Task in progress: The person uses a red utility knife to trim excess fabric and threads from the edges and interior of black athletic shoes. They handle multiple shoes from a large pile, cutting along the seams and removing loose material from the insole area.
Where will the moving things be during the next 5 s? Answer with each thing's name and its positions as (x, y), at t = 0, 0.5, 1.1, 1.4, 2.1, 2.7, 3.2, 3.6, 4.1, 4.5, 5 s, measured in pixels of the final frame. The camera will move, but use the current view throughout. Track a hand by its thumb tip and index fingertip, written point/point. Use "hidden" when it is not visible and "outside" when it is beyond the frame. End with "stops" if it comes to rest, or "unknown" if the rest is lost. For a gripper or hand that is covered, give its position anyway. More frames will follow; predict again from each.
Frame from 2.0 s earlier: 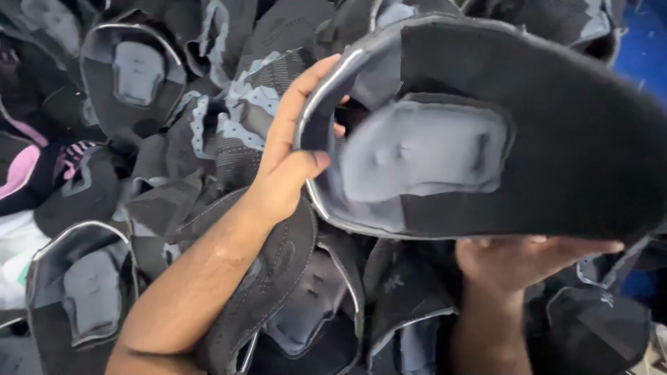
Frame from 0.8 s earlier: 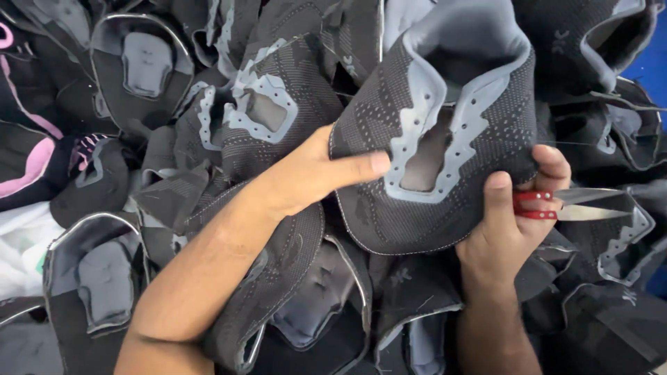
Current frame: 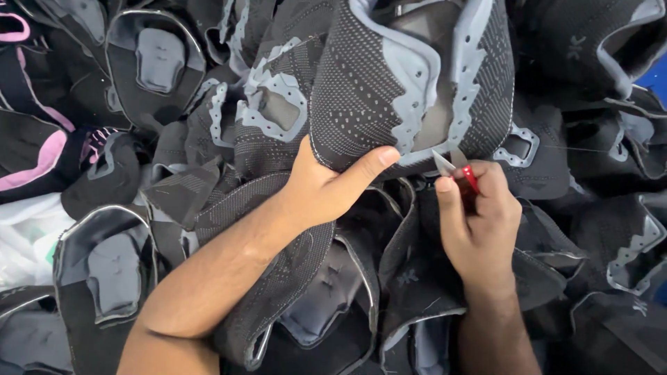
black and grey shoe upper: (412, 78) (415, 93) (418, 93) (422, 91) (408, 91) (411, 99) (414, 99) (406, 92) (419, 92) (397, 85) (400, 88)
red-handled thread snips: (461, 170) (486, 181) (471, 178) (490, 177) (462, 183) (487, 187) (457, 185) (443, 188) (449, 190) (442, 189) (433, 193)
left hand: (388, 154)/(393, 133) (385, 147)/(387, 121) (388, 157)/(393, 134) (393, 163)/(397, 143) (384, 160)/(386, 129) (377, 152)/(376, 120) (384, 156)/(385, 129) (400, 180)/(405, 159) (404, 182)/(404, 162) (395, 176)/(399, 155) (400, 178)/(394, 159)
right hand: (442, 176)/(460, 180) (468, 183)/(469, 186) (458, 183)/(460, 184) (474, 186)/(468, 184) (445, 183)/(461, 180) (474, 193)/(482, 206) (442, 194)/(455, 202) (428, 195)/(444, 200) (438, 195)/(446, 207) (429, 197)/(442, 203) (414, 203)/(432, 201)

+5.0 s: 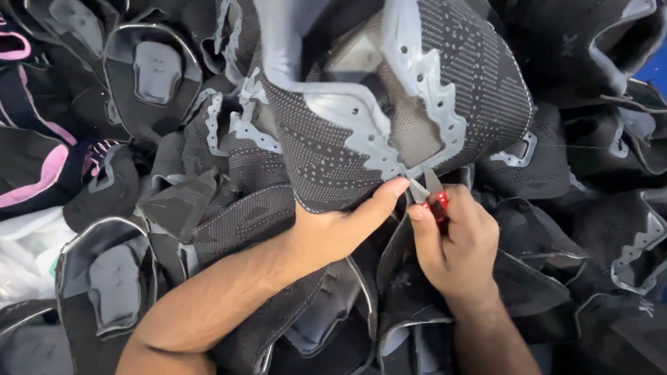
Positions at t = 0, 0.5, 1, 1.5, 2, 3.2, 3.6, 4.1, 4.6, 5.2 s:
black and grey shoe upper: (394, 92) (389, 91) (398, 94) (406, 95) (411, 107) (415, 92) (407, 93) (394, 89) (363, 84) (425, 122)
red-handled thread snips: (432, 196) (430, 197) (431, 199) (474, 194) (444, 197) (521, 205) (514, 203) (532, 209) (513, 209) (528, 224)
left hand: (397, 182)/(389, 164) (397, 186)/(391, 168) (400, 187)/(395, 171) (393, 178)/(383, 148) (397, 190)/(393, 171) (392, 188)/(392, 156) (385, 181)/(382, 142) (381, 176)/(384, 147) (364, 165)/(371, 142) (361, 204)/(384, 165)
right hand: (414, 206)/(432, 204) (412, 205)/(428, 207) (413, 208)/(429, 210) (462, 206)/(458, 210) (426, 202)/(446, 212) (521, 220)/(493, 210) (501, 209)/(493, 210) (530, 202)/(510, 198) (493, 212)/(485, 203) (508, 218)/(536, 220)

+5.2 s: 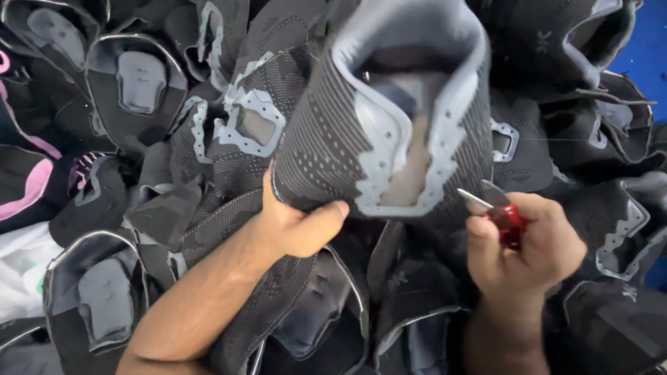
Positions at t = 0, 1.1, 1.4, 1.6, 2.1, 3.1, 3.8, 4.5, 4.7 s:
black and grey shoe upper: (391, 120) (415, 146) (431, 155) (435, 164) (425, 162) (481, 242) (415, 147) (400, 133) (382, 120)
red-handled thread snips: (497, 211) (524, 229) (471, 236) (469, 234) (553, 247) hidden (579, 214) (524, 200) (531, 250)
left hand: (336, 203)/(354, 163) (350, 223)/(383, 203) (358, 230)/(400, 208) (363, 239)/(397, 222) (357, 235)/(392, 218) (377, 233)/(417, 178) (314, 182)/(374, 153) (358, 143)/(366, 117) (344, 140)/(342, 116)
right hand: (478, 207)/(506, 207) (507, 223)/(517, 222) (442, 233)/(487, 226) (436, 235)/(481, 230) (518, 263)/(505, 232) (528, 170)/(526, 166) (532, 194)/(558, 156) (492, 190)/(486, 156) (538, 280)/(518, 201)

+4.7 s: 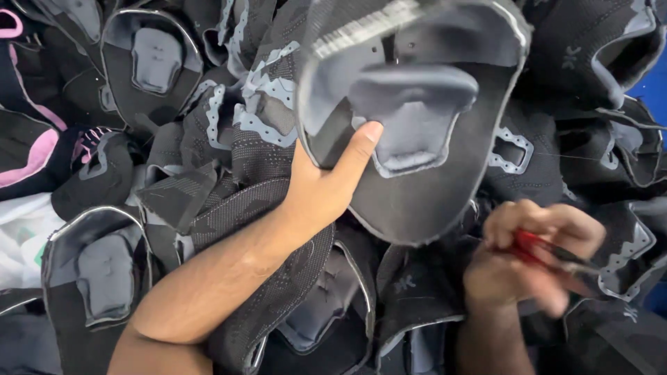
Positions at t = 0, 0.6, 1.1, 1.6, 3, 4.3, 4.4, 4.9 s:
black and grey shoe upper: (412, 115) (425, 122) (412, 122) (433, 123) (443, 176) (416, 186) (413, 186) (401, 171)
red-handled thread snips: (552, 256) (439, 189) (443, 185) (429, 197) (558, 201) hidden hidden (441, 192)
left hand: (371, 131)/(371, 107) (380, 140)/(381, 112) (380, 150)/(370, 115) (394, 163)/(382, 122) (352, 171)/(406, 152) (388, 188)/(399, 165) (376, 189)/(379, 155) (369, 156)/(370, 130)
right hand: (559, 285)/(542, 206) (424, 194)/(445, 190) (428, 190)/(448, 188) (412, 205)/(439, 200) (517, 185)/(496, 168) (423, 212)/(425, 204) (443, 214)/(443, 221) (420, 196)/(448, 196)

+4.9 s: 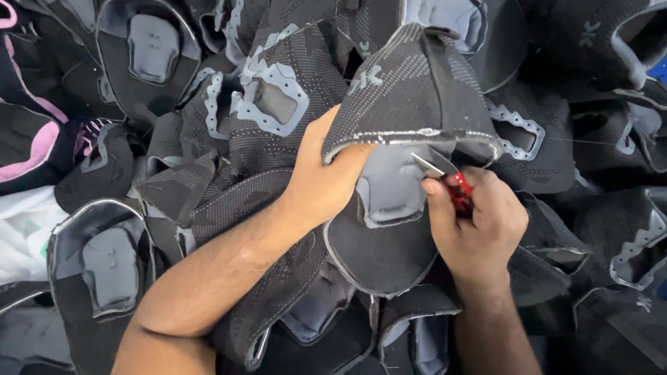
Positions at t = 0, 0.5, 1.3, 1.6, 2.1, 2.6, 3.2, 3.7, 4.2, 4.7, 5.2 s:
black and grey shoe upper: (406, 156) (411, 165) (421, 172) (403, 157) (404, 159) (405, 164) (376, 118) (476, 129) (462, 116) (519, 211) (420, 89)
red-handled thread snips: (448, 177) (474, 183) (431, 198) (472, 180) (434, 193) (488, 203) (519, 212) (543, 184) (554, 175) (551, 178) (545, 182)
left hand: (373, 140)/(374, 113) (373, 160)/(365, 120) (392, 163)/(398, 125) (376, 131)/(387, 117) (382, 143)/(392, 122) (382, 147)/(391, 130) (329, 85)/(343, 55) (401, 242)/(444, 161) (416, 189)/(434, 152) (418, 191)/(413, 97) (398, 140)/(386, 97)
right hand: (426, 181)/(456, 182) (465, 192)/(466, 196) (413, 204)/(443, 201) (452, 184)/(473, 202) (413, 199)/(443, 192) (491, 215)/(471, 215) (498, 188)/(501, 195) (511, 182)/(507, 170) (507, 187)/(506, 171) (505, 181)/(511, 165) (534, 192)/(515, 138)

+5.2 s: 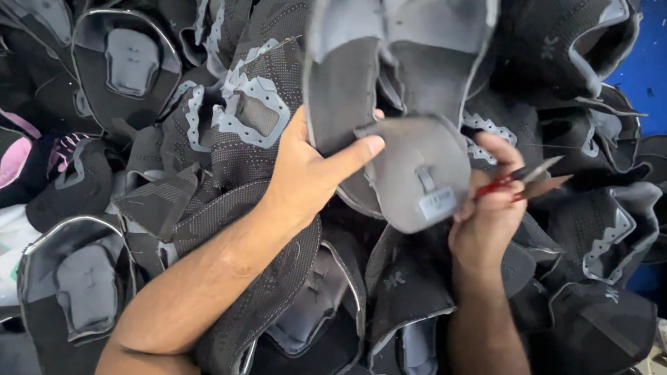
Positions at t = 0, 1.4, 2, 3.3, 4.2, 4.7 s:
black and grey shoe upper: (396, 99) (459, 92) (433, 86) (450, 112) (440, 118) (447, 119)
red-handled thread snips: (516, 184) (438, 187) (432, 184) (411, 194) (451, 196) (409, 202)
left hand: (377, 148)/(365, 106) (392, 168)/(398, 157) (385, 156)/(391, 144) (380, 147)/(384, 138) (373, 143)/(383, 137) (380, 147)/(390, 138)
right hand: (506, 195)/(487, 144) (427, 188)/(431, 183) (415, 185)/(437, 186) (393, 200)/(419, 195) (437, 203)/(445, 205) (392, 208)/(419, 205)

